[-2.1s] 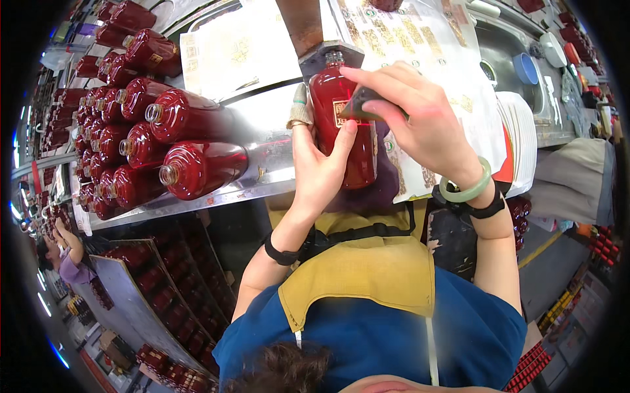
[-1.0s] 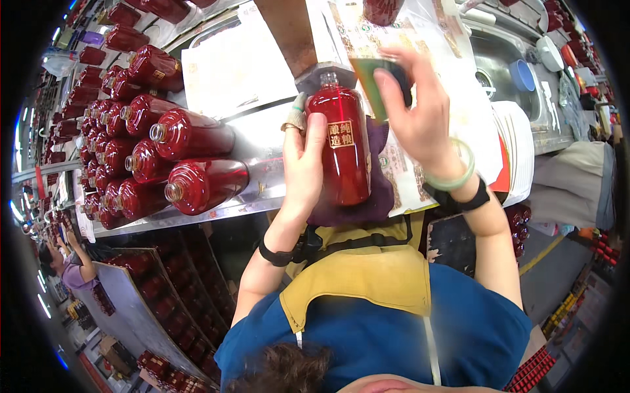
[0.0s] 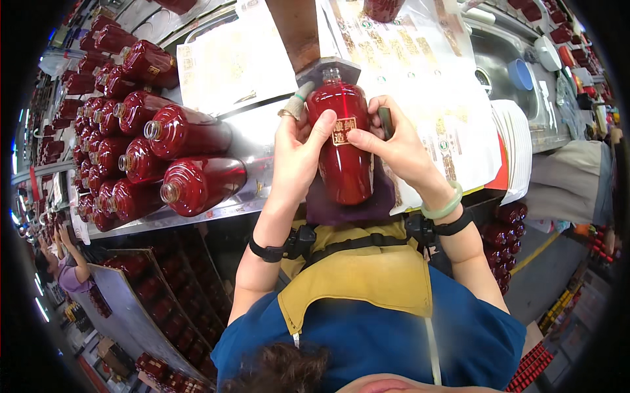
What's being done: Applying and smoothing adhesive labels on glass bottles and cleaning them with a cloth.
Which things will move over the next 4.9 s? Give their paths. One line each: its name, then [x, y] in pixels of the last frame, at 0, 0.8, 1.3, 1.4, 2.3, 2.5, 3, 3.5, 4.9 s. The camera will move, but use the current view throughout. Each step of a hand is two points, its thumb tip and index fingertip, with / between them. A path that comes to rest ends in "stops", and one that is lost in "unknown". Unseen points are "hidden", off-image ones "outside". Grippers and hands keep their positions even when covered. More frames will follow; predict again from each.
dark green squeegee: [386, 122] [387, 121] [390, 119] [385, 115] [435, 85] [487, 55] [485, 55] [378, 125] [388, 123]
square gold label: hidden hidden hidden hidden [399, 81] [472, 56] [471, 53] [346, 129] [341, 130]
left hand: [330, 111]/[312, 87] [350, 137]/[311, 97] [341, 134]/[311, 96] [340, 135]/[310, 97] [327, 139]/[302, 102] [333, 136]/[300, 98] [319, 127]/[308, 100] [336, 128]/[307, 96] [315, 127]/[309, 99]
right hand: [347, 137]/[366, 116] [350, 130]/[368, 117] [359, 127]/[370, 114] [370, 124]/[376, 110] [412, 81]/[427, 65] [476, 51]/[485, 49] [471, 50]/[482, 48] [355, 124]/[371, 115] [356, 128]/[357, 95]

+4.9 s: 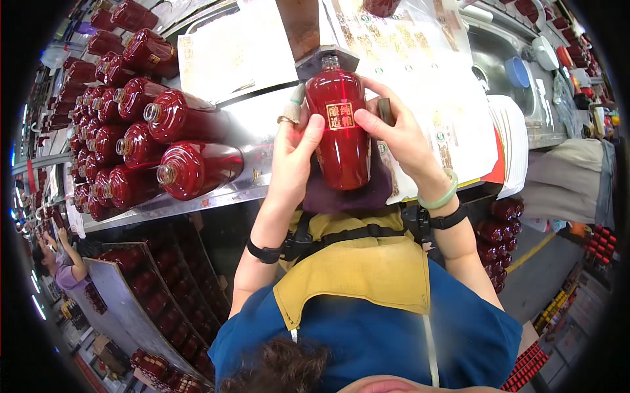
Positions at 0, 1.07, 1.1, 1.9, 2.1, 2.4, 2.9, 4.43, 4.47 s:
dark green squeegee: [386, 111] [383, 116] [378, 110] [383, 102] [382, 101] [378, 76] [328, 93] [392, 120] [393, 119]
left hand: [314, 113]/[308, 87] [341, 122]/[314, 92] [344, 122]/[314, 92] [327, 102]/[310, 81] [326, 103]/[310, 81] [290, 96]/[305, 82] [251, 116]/[287, 93] [336, 108]/[312, 82] [336, 108]/[311, 82]
right hand: [355, 115]/[356, 85] [365, 103]/[368, 78] [371, 97]/[372, 74] [348, 103]/[358, 80] [348, 104]/[358, 76] [377, 79]/[382, 47] [354, 114]/[334, 109] [394, 112]/[391, 98] [395, 112]/[393, 96]

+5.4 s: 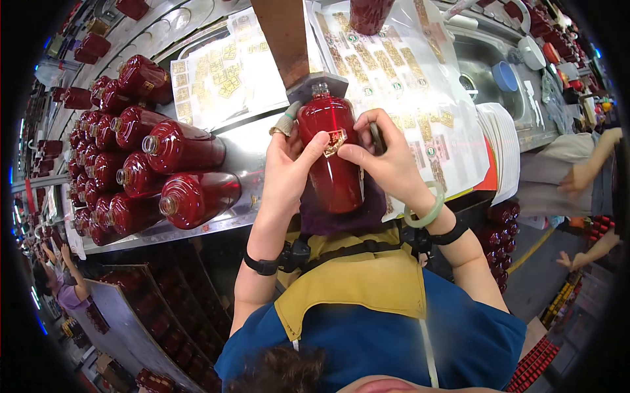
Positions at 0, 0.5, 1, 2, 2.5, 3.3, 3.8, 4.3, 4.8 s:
dark green squeegee: [376, 139] [370, 155] [372, 112] [409, 130] [345, 138] [317, 125] [393, 99] [406, 103] [339, 101]
left hand: [326, 134]/[301, 107] [327, 133]/[301, 105] [337, 144]/[299, 102] [369, 200]/[352, 138] [355, 189]/[318, 145] [294, 207]/[276, 146] [369, 203]/[347, 151] [371, 199]/[347, 141] [335, 193]/[301, 146]
right hand: [340, 152]/[353, 132] [353, 158]/[346, 149] [378, 117]/[368, 88] [417, 132]/[422, 112] [374, 142]/[362, 136] [339, 156]/[328, 146] [394, 100]/[395, 79] [408, 98]/[410, 79] [360, 119]/[347, 106]

